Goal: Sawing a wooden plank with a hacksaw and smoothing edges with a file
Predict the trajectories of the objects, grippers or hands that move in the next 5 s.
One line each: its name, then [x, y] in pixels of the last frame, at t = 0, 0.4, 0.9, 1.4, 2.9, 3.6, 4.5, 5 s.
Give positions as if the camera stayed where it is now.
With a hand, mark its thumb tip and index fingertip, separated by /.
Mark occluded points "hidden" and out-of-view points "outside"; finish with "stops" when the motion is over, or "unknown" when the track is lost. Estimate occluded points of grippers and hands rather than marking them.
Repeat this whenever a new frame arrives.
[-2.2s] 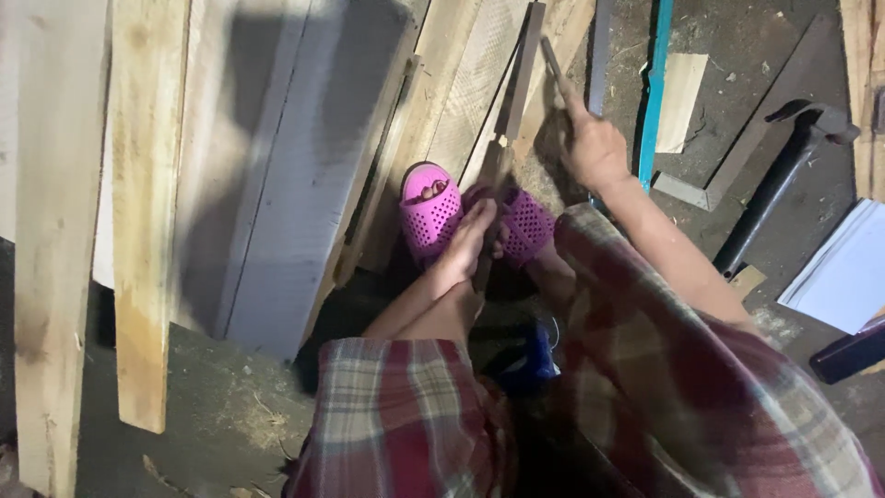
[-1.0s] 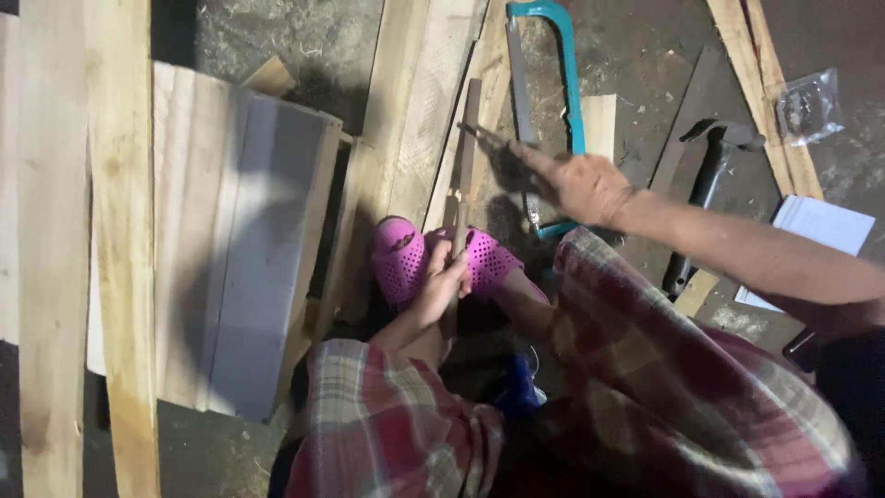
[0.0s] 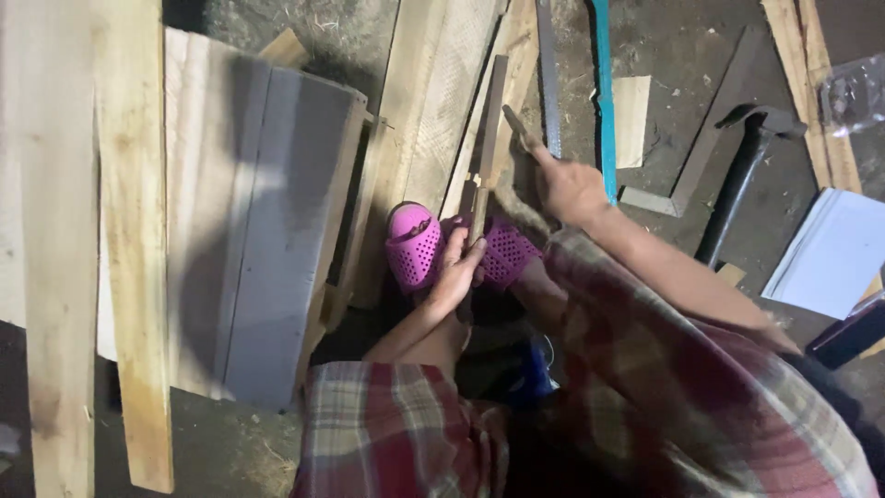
small slim file: [532, 144] [528, 140] [517, 179] [512, 130] [516, 167] [519, 138] [496, 182] [506, 185]
right hand: [533, 176]/[531, 154] [535, 171]/[522, 147] [531, 204]/[528, 190] [523, 168]/[508, 134] [522, 194]/[510, 170] [533, 176]/[524, 155] [514, 204]/[507, 192] [511, 202]/[517, 211]

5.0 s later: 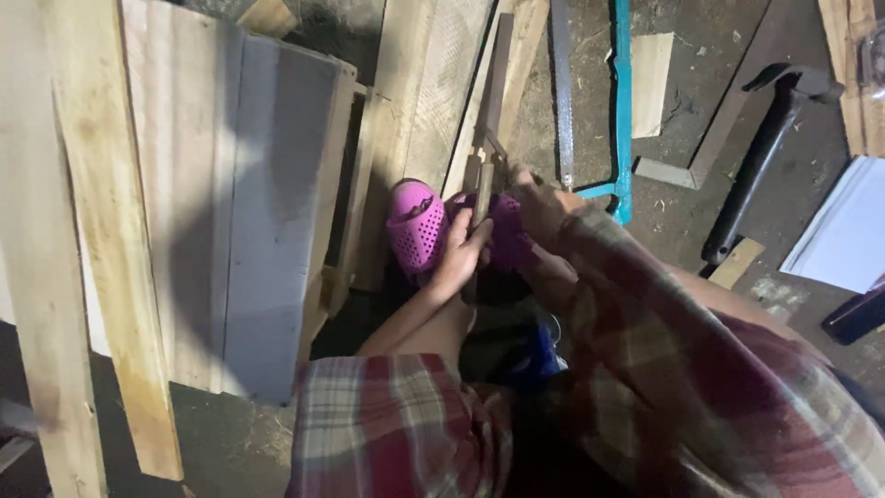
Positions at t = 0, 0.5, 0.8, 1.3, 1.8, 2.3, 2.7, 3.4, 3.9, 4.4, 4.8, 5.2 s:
small slim file: [513, 165] [510, 157] [523, 87] [522, 90] [526, 129] [519, 130] [514, 153] [521, 76] [526, 129] [494, 105] [499, 103] [496, 146]
right hand: [518, 184]/[525, 192] [536, 191]/[512, 162] [558, 139]/[524, 79] [540, 139]/[522, 100] [530, 151]/[541, 163] [524, 144]/[524, 165] [533, 182]/[517, 147] [551, 124]/[521, 71] [549, 159]/[537, 149] [525, 139]/[500, 117] [518, 132]/[505, 117] [520, 176]/[498, 151]

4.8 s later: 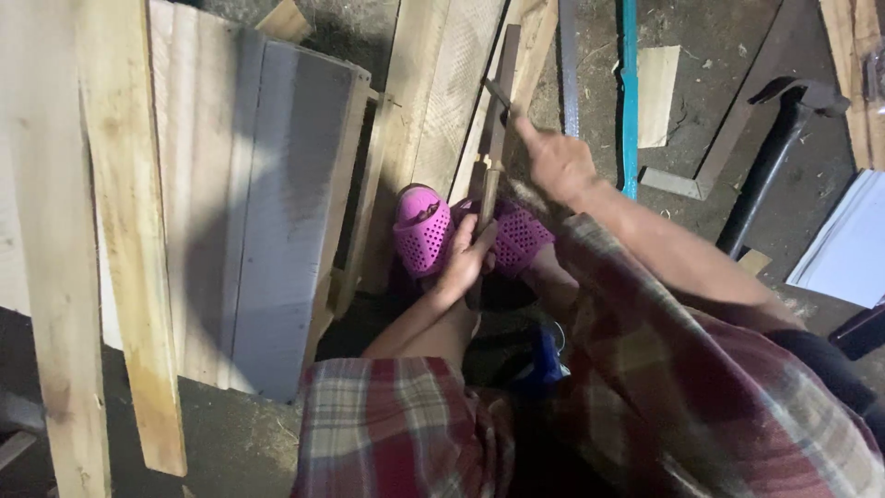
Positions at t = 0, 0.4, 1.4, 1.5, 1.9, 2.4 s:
small slim file: [516, 112] [511, 155] [522, 121] [524, 145] [537, 118] [547, 111]
right hand: [533, 142]/[520, 127] [534, 185]/[512, 159] [529, 164]/[523, 125] [533, 174]/[535, 150] [536, 158]/[534, 124] [557, 156]/[541, 115]

